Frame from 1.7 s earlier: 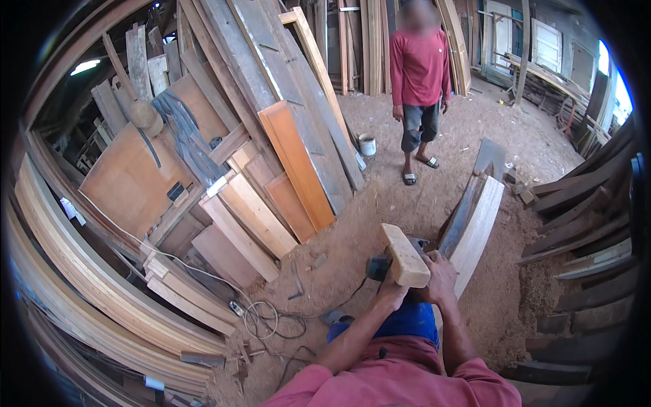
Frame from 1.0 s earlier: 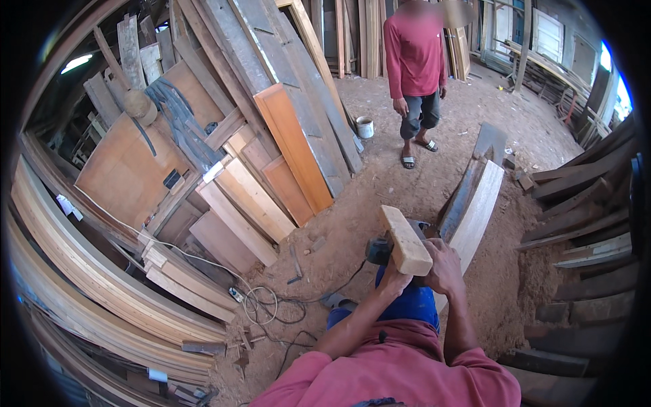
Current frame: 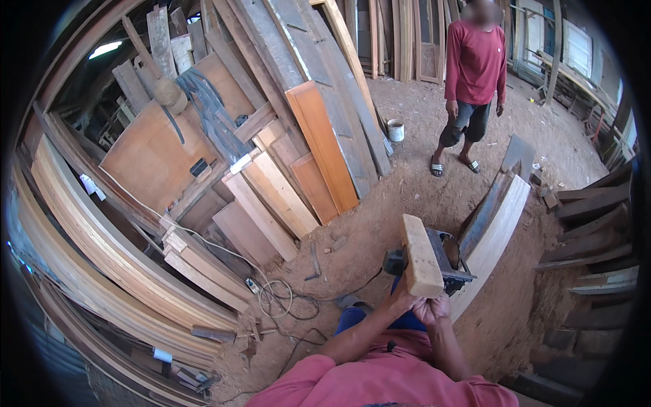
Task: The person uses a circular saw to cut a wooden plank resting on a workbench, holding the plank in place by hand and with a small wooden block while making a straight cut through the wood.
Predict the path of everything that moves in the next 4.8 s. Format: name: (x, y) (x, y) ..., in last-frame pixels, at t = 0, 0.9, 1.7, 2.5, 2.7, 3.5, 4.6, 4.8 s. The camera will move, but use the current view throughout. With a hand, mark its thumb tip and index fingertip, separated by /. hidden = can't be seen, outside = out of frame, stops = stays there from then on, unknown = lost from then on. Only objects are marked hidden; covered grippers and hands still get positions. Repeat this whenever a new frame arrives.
left hand: (426, 281)/(422, 259) (422, 280)/(417, 261) (430, 278)/(426, 258) (429, 275)/(424, 256) (430, 274)/(426, 253) (363, 264)/(362, 260) (406, 245)/(405, 241) (402, 242)/(401, 240)
right hand: (436, 281)/(424, 269) (427, 282)/(418, 270) (449, 263)/(451, 263) (450, 260)/(452, 265) (451, 258)/(453, 263) (459, 261)/(460, 268) (439, 280)/(427, 278) (447, 272)/(438, 267)

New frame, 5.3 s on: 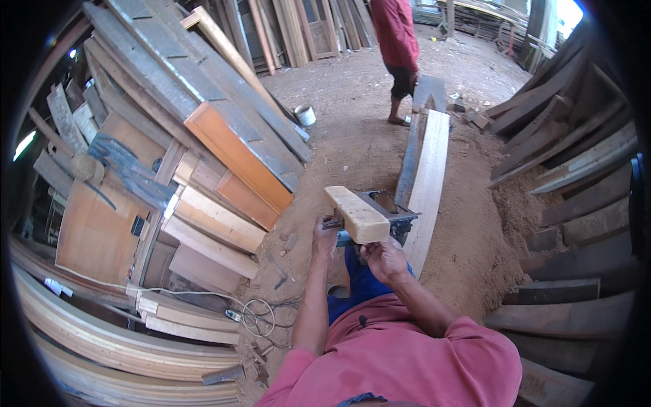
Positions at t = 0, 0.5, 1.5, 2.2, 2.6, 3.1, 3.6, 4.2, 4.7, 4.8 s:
right hand: (383, 230)/(373, 229) (384, 234)/(371, 237) (403, 249)/(397, 257) (386, 193)/(385, 198) (391, 191)/(389, 198) (389, 193)/(387, 200) (387, 195)/(388, 199) stops

